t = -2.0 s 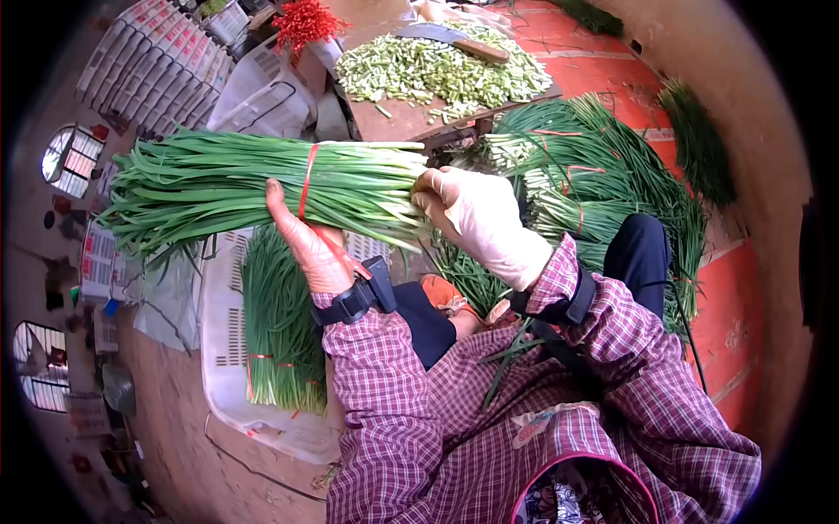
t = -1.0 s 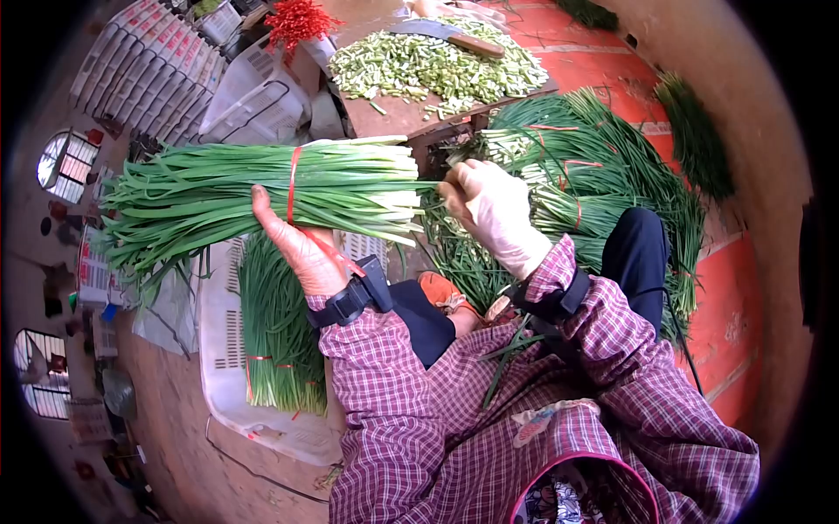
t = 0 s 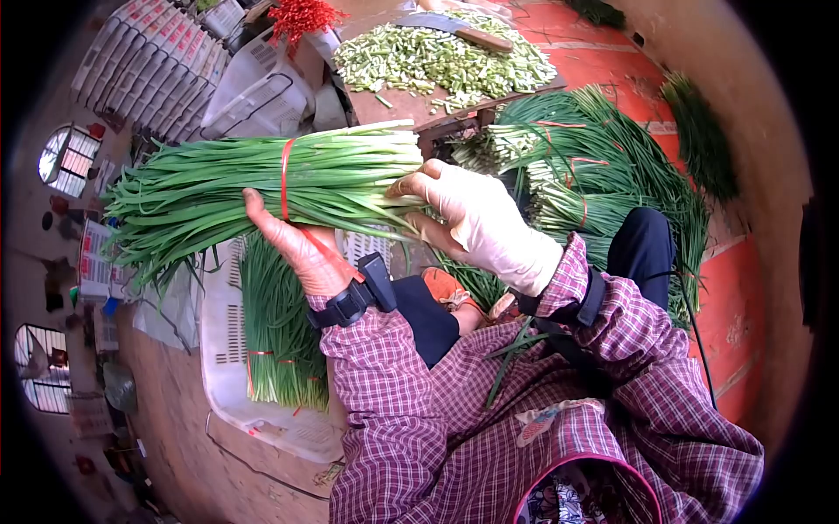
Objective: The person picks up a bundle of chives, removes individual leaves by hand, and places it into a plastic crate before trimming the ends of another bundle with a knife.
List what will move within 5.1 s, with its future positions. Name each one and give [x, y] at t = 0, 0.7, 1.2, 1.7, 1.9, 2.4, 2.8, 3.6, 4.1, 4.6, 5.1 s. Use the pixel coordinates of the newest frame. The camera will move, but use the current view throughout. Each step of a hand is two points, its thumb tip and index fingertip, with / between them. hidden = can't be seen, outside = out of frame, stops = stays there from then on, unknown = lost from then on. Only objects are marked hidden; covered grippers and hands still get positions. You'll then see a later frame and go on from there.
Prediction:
bundle of chives with red band: [262, 187] [264, 183] [267, 186] [261, 199] [262, 196] [267, 194] [254, 203] [251, 201] [199, 103] [384, 297] [416, 310]
single long chive leaf: hidden hidden hidden [436, 166] [460, 156] [430, 152] [480, 193] [518, 185] hidden hidden hidden
left hand: [239, 189]/[270, 158] [261, 177]/[294, 153] [262, 179]/[291, 157] [240, 196]/[271, 169] [232, 201]/[261, 170] [240, 195]/[274, 163] [229, 203]/[257, 176] [235, 199]/[271, 165] [229, 201]/[260, 163] [400, 413]/[385, 374] [440, 410]/[427, 382]
right hand: [420, 210]/[401, 191] [392, 196]/[397, 180] [383, 184]/[394, 173] [515, 172]/[522, 171] [563, 205]/[565, 205] [440, 167]/[458, 121] [522, 211]/[531, 214] [519, 205]/[524, 204] [509, 167]/[482, 101] [452, 295]/[436, 286] [542, 247]/[532, 251]

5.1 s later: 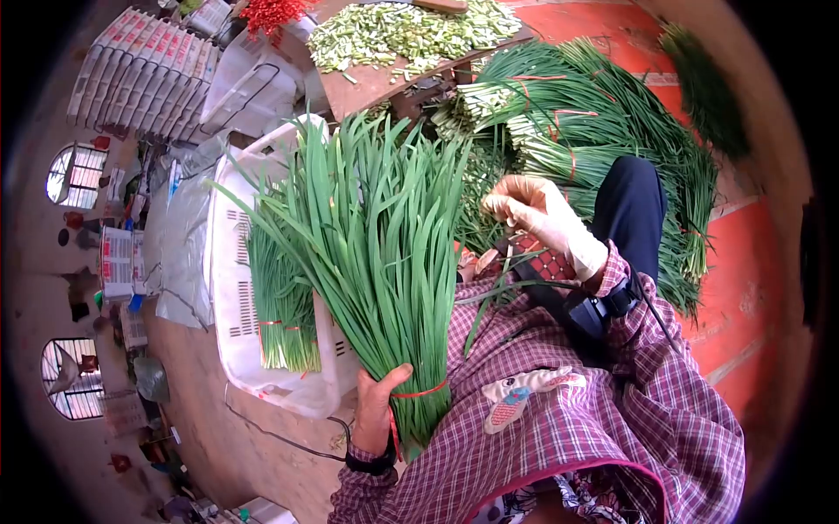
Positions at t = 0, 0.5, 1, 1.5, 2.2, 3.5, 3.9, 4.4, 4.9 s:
bundle of chives with red band: [383, 269] [382, 271] [388, 268] [386, 269] [391, 260] [405, 258] [410, 255] [425, 252] [419, 255]
left hand: [406, 364]/[398, 338] [408, 362]/[404, 344] [416, 361]/[403, 337] [417, 362]/[404, 338] [418, 365]/[407, 343] [426, 366]/[411, 340] [432, 366]/[417, 340] stops
right hand: [491, 200]/[486, 204] [431, 226]/[430, 220] [387, 182]/[369, 172] [376, 194]/[365, 194] [406, 81]/[398, 82] [352, 101]/[356, 95] [353, 78]/[355, 77] [371, 70]/[367, 73] [358, 107]/[357, 108]

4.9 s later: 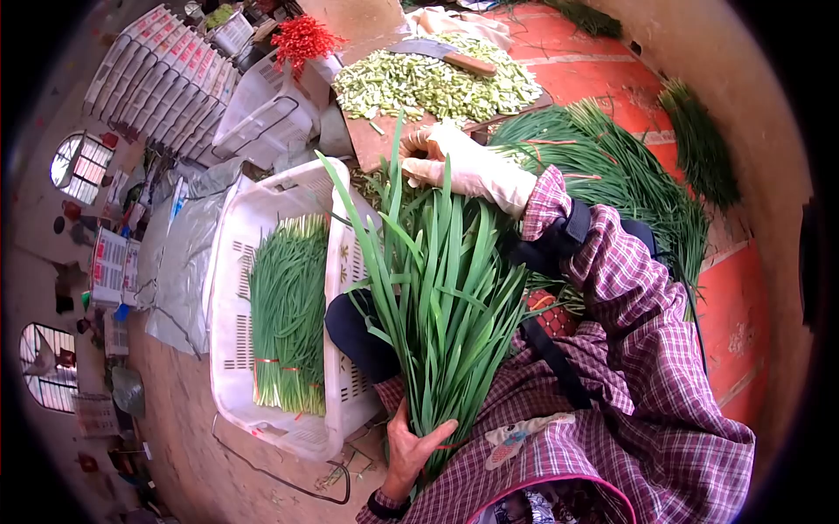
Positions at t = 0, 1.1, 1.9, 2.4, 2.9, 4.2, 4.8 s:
bundle of chives with red band: [439, 312] [426, 312] [416, 302] [413, 320] stops
left hand: [451, 418]/[433, 392] [439, 418]/[427, 393] [436, 420]/[420, 395] [411, 392]/[398, 374] [401, 392]/[394, 377] [405, 393]/[398, 376] [409, 393]/[396, 376]
right hand: [402, 167]/[398, 166] [447, 96]/[449, 89] [400, 353]/[364, 301] [396, 331]/[366, 288] [511, 210]/[518, 208] [423, 224]/[425, 225] [409, 221]/[408, 215]

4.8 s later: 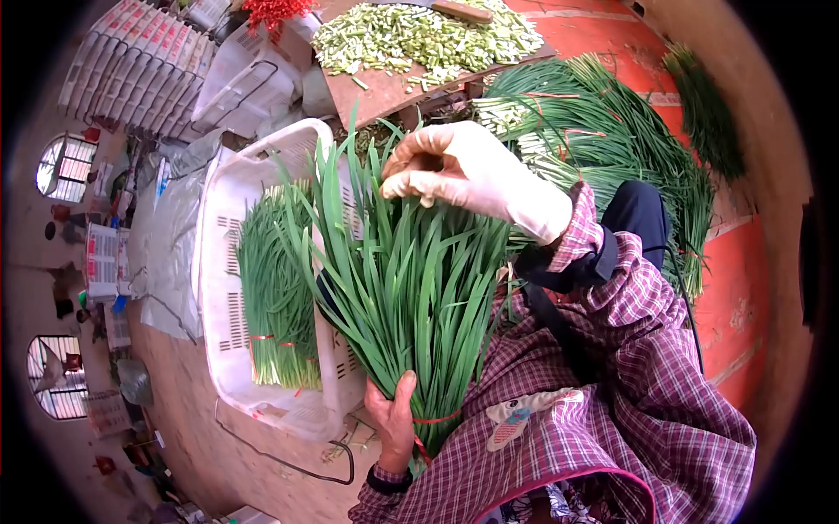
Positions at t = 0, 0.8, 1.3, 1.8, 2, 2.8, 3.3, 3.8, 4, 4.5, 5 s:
bundle of chives with red band: [409, 295] [394, 290] [387, 304] [382, 313] [378, 313] [372, 316] [372, 317] [379, 309] stops
left hand: [407, 371]/[392, 353] [386, 377]/[380, 359] [405, 375]/[369, 351] [382, 379]/[365, 352] [384, 379]/[366, 352] [396, 380]/[374, 353] [394, 380]/[372, 351] [388, 381]/[370, 355] [387, 380]/[369, 354] unknown
right hand: [396, 182]/[395, 175] [471, 227]/[462, 202] [362, 359]/[334, 324] [437, 326]/[423, 299] [426, 291]/[419, 272] [344, 258]/[361, 224] [361, 246]/[366, 242] [463, 146]/[450, 119] [439, 277]/[442, 268] [428, 206]/[419, 205] [415, 218]/[413, 217]

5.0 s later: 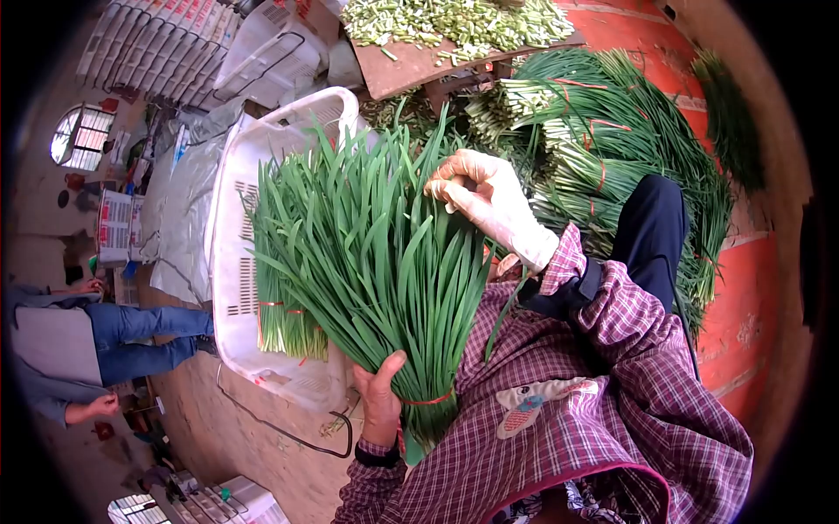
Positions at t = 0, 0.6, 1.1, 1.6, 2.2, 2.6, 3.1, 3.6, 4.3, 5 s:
bundle of chives with red band: [393, 278] [387, 283] [394, 274] [389, 268] [393, 266] [409, 260] [399, 274] [407, 274] [400, 276] [400, 275]
left hand: [399, 351]/[379, 324] [404, 352]/[390, 331] [413, 350]/[386, 318] [411, 354]/[383, 321] [409, 352]/[384, 318] [417, 370]/[358, 318] [381, 327]/[366, 303] [381, 335]/[363, 313] [383, 335]/[365, 314] [377, 338]/[362, 315]
right hand: [437, 186]/[435, 186] [433, 183]/[428, 184] [460, 153]/[458, 160] [565, 162]/[556, 149] [506, 291]/[509, 277] [497, 294]/[488, 277] [449, 272]/[450, 259] [523, 208]/[520, 189] [442, 253]/[448, 237] [434, 178]/[430, 162]

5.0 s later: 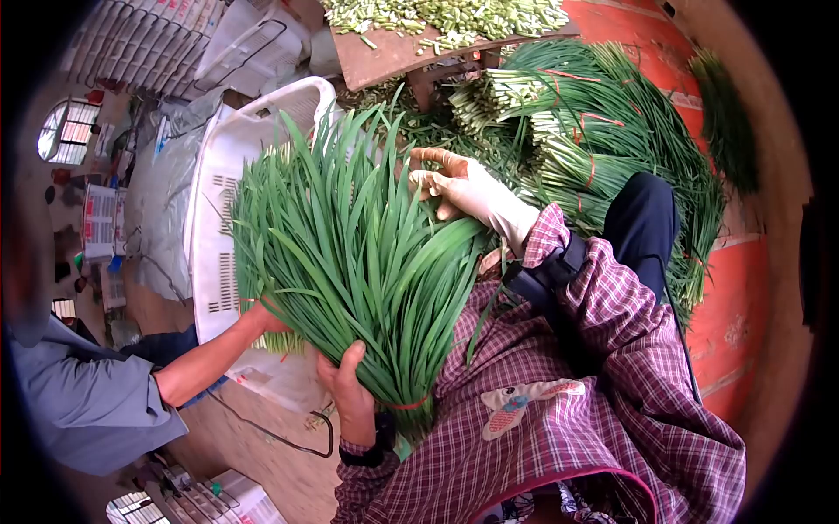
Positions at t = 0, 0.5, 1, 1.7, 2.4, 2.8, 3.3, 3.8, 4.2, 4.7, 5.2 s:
bundle of chives with red band: [378, 275] [369, 274] [389, 283] [380, 285] [371, 267] [375, 275] [363, 269] stops
left hand: [354, 342]/[339, 317] [362, 340]/[346, 320] [402, 349]/[368, 331] [390, 348]/[358, 327] [349, 328]/[338, 298] [333, 317]/[323, 295] stops
right hand: [413, 174]/[410, 156] [425, 169]/[421, 169] [541, 132]/[534, 110] [537, 278]/[535, 261] [407, 269]/[414, 255] [453, 205]/[444, 212] [557, 107]/[550, 90] [418, 186]/[402, 156] [391, 195]/[387, 182] [474, 84]/[466, 84] [464, 149]/[457, 146]

